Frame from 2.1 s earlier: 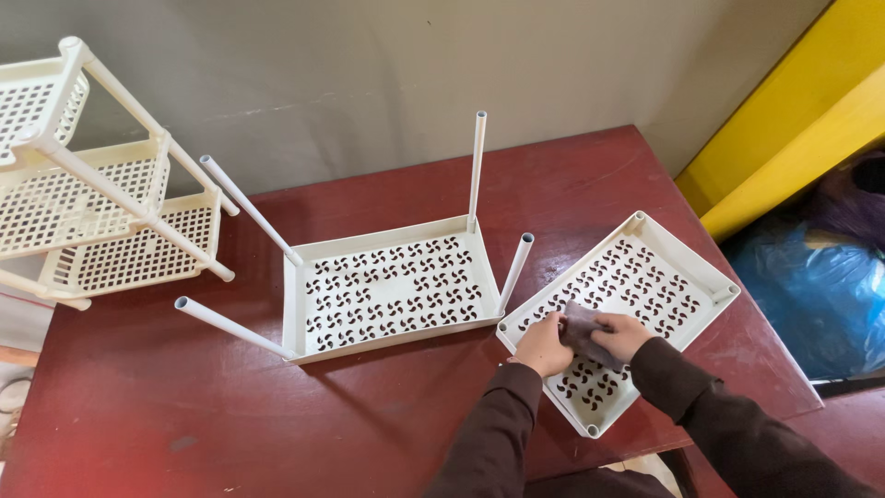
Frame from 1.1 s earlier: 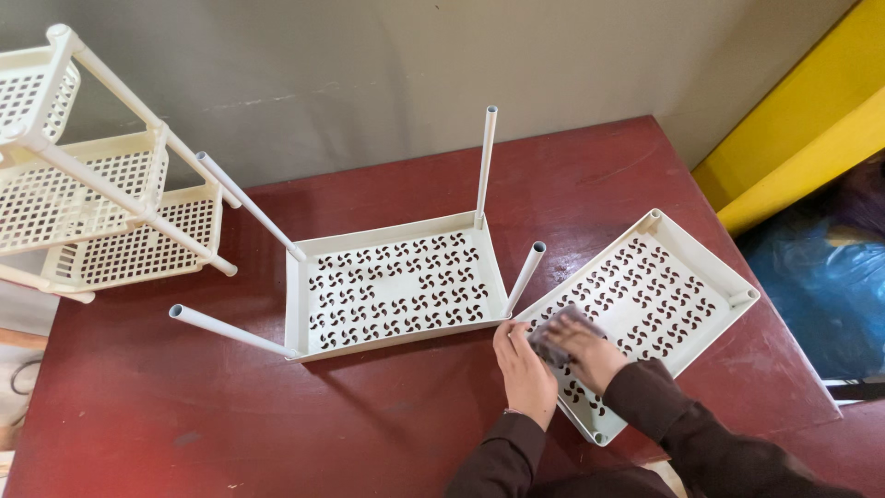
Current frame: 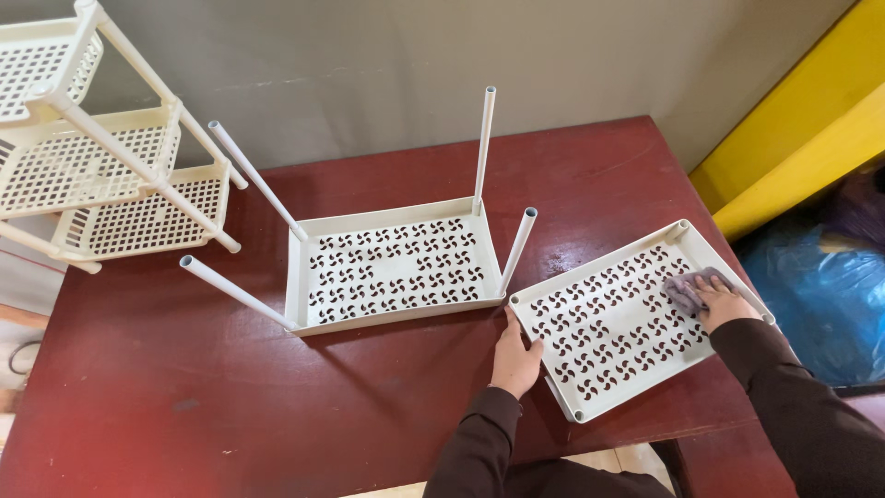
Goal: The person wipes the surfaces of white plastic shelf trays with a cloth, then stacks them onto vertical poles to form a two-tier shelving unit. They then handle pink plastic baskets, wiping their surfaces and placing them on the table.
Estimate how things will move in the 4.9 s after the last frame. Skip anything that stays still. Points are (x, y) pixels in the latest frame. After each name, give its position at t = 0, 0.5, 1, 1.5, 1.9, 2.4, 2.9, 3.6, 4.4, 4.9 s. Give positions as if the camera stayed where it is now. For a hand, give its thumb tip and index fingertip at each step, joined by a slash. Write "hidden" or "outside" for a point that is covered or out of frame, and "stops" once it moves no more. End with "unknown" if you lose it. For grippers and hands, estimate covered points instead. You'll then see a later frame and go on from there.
grey-purple cloth: (693, 289) (594, 327) (581, 336) (681, 303) (622, 328) (575, 339) (607, 313) (578, 301) (547, 306) (659, 264)
right hand: (697, 308)/(682, 278) (611, 356)/(590, 330) (593, 363)/(571, 340) (674, 319)/(662, 289) (636, 357)/(609, 322) (588, 375)/(563, 348) (606, 338)/(597, 310) (585, 314)/(565, 291) (548, 332)/(534, 306) (647, 282)/(645, 258)

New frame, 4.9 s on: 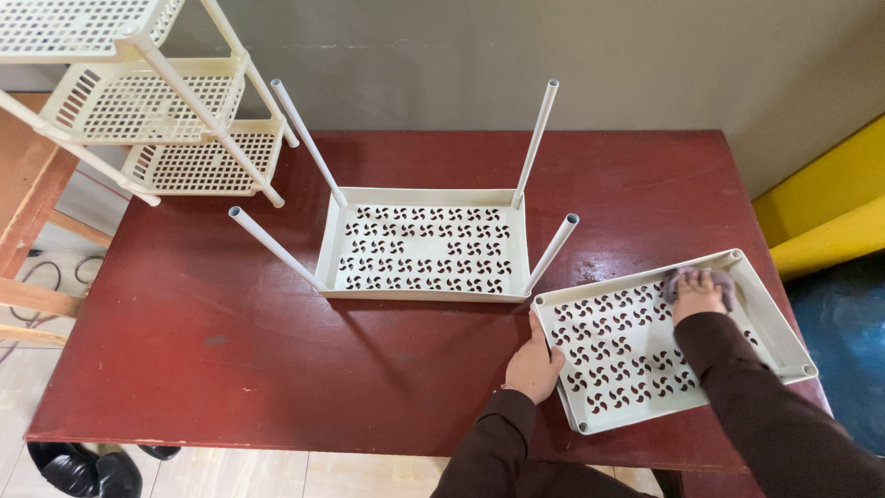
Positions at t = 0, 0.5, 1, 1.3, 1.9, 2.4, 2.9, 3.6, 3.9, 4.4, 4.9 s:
grey-purple cloth: (697, 285) (636, 296) (580, 330) (685, 307) (612, 341) (612, 346) (711, 342) (680, 369) (602, 383) (661, 361) (739, 330)
left hand: (557, 351)/(526, 311) (557, 350)/(527, 311) (560, 347)/(528, 310) (558, 346)/(529, 308) (557, 342)/(528, 310) (574, 367)/(533, 313) (573, 363)/(536, 316) (577, 368)/(535, 307) (572, 373)/(574, 312) (584, 419)/(561, 319) (581, 417)/(555, 319)
right hand: (680, 300)/(683, 276) (642, 326)/(628, 293) (593, 363)/(575, 332) (689, 330)/(684, 302) (631, 368)/(609, 343) (622, 375)/(603, 355) (726, 354)/(715, 342) (681, 381)/(671, 384) (620, 390)/(609, 391) (670, 368)/(651, 363) (736, 340)/(730, 322)

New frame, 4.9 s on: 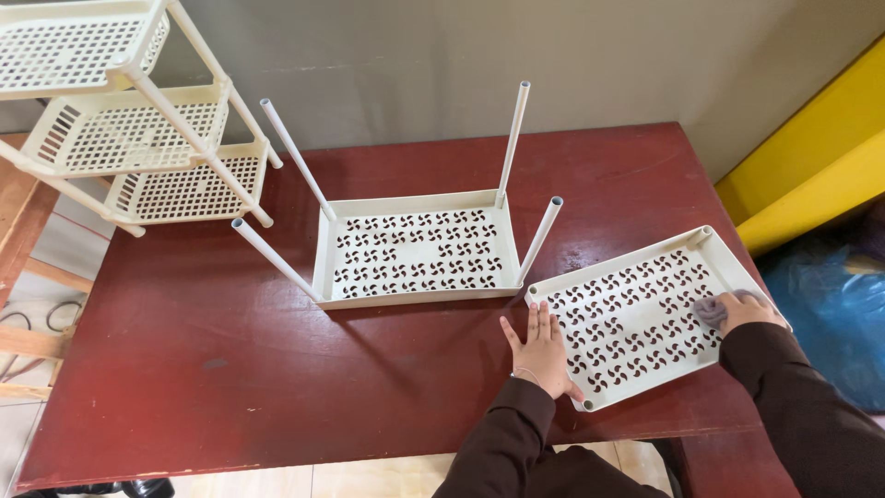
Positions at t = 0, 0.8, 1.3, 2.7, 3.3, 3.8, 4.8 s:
grey-purple cloth: (719, 308) (710, 299) (608, 322) (566, 310) (569, 300) (684, 262) (588, 337)
left hand: (583, 405)/(548, 313) (575, 408)/(547, 319) (567, 369)/(549, 322) (557, 353)/(549, 304) (564, 361)/(553, 315) (576, 397)/(554, 321) (570, 392)/(548, 314)
right hand: (718, 318)/(710, 302) (710, 320)/(710, 294) (622, 349)/(607, 319) (575, 338)/(564, 317) (587, 324)/(575, 301) (682, 277)/(689, 258) (621, 359)/(594, 343)

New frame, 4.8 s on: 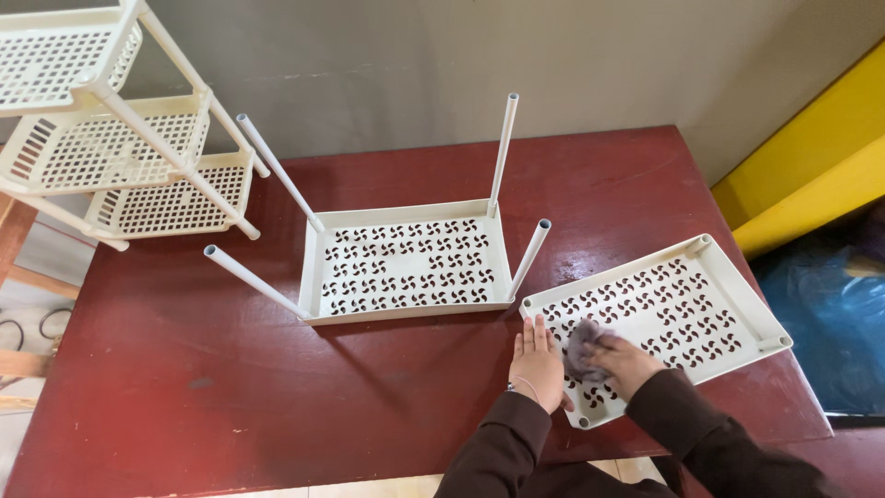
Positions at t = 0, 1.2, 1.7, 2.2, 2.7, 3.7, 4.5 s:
grey-purple cloth: (586, 350) (587, 378) (610, 364) (650, 369) (698, 361) (590, 368) (673, 319)
left hand: (567, 410)/(544, 328) (573, 413)/(554, 329) (578, 414)/(554, 333) (576, 413)/(551, 338) (574, 416)/(549, 339) (566, 405)/(550, 358) (567, 412)/(547, 348)
right hand: (620, 373)/(593, 357) (598, 393)/(598, 380) (616, 387)/(614, 366) (657, 376)/(646, 363) (708, 375)/(699, 367) (613, 389)/(595, 374) (681, 328)/(667, 318)

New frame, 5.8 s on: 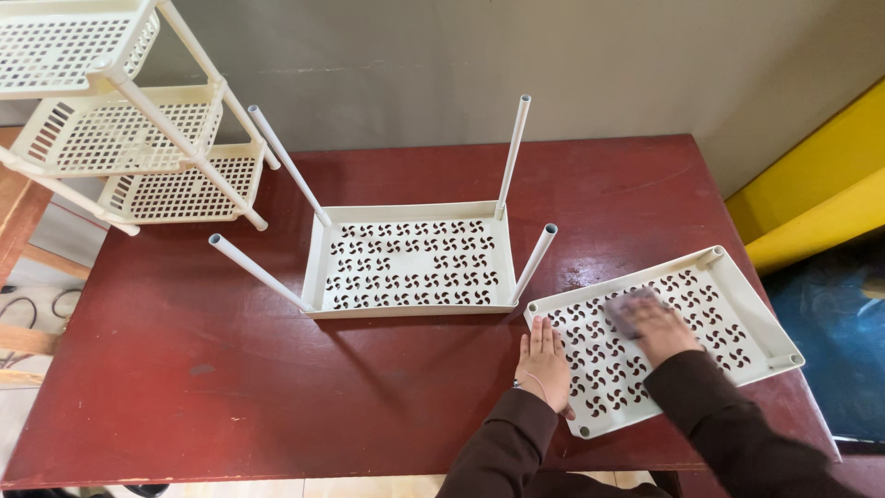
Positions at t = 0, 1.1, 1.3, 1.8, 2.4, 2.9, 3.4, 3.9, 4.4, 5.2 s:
white perforated plastic shelf tray: (657, 338) (660, 340) (653, 337) (655, 338) (659, 351) (658, 348) (656, 353) (661, 350) (660, 350) (707, 313)
grey-purple cloth: (629, 311) (558, 321) (580, 314) (702, 289) (720, 324) (581, 328) (581, 395) (676, 374) (683, 371) (759, 298)
left hand: (564, 419)/(550, 335) (571, 395)/(557, 357) (564, 387)/(550, 368) (566, 422)/(551, 380) (564, 407)/(551, 364) (567, 420)/(565, 317) (569, 424)/(561, 320) (570, 420)/(560, 327) (583, 447)/(570, 415) (625, 353)/(619, 365)
right hand: (643, 337)/(631, 308) (563, 327)/(563, 307) (590, 307)/(592, 292) (716, 319)/(703, 286) (735, 346)/(725, 315) (583, 339)/(583, 325) (571, 389)/(569, 369) (687, 388)/(674, 360) (690, 391)/(685, 374) (750, 330)/(741, 294)

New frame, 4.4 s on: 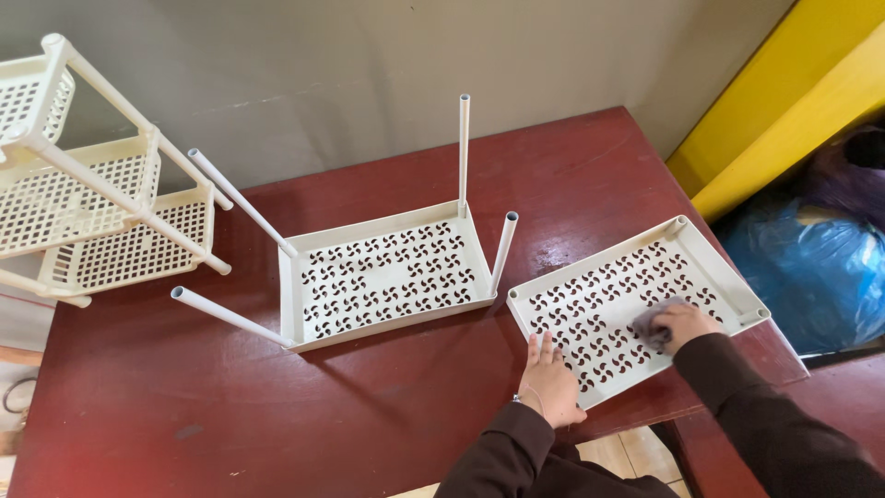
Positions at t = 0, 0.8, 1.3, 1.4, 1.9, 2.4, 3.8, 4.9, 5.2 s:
white perforated plastic shelf tray: (631, 310) (662, 266) (653, 250) (657, 248) (652, 246) (650, 289) (613, 298) (628, 298) (630, 297)
grey-purple cloth: (657, 324) (706, 243) (650, 250) (708, 197) (680, 205) (753, 229) (688, 247) (676, 328) (639, 373)
left hand: (579, 417)/(561, 390) (596, 319)/(594, 332) (558, 278)/(567, 311) (566, 284)/(575, 308) (557, 265)/(566, 299) (527, 275)/(554, 281) (530, 321)/(490, 316) (576, 355)/(516, 321) (578, 353)/(517, 321)
right hand: (666, 342)/(659, 327) (704, 274)/(689, 243) (661, 279)/(635, 255) (706, 227)/(691, 196) (682, 235)/(665, 213) (763, 223)/(759, 210) (692, 266)/(697, 246) (676, 366)/(645, 326) (651, 407)/(618, 379)

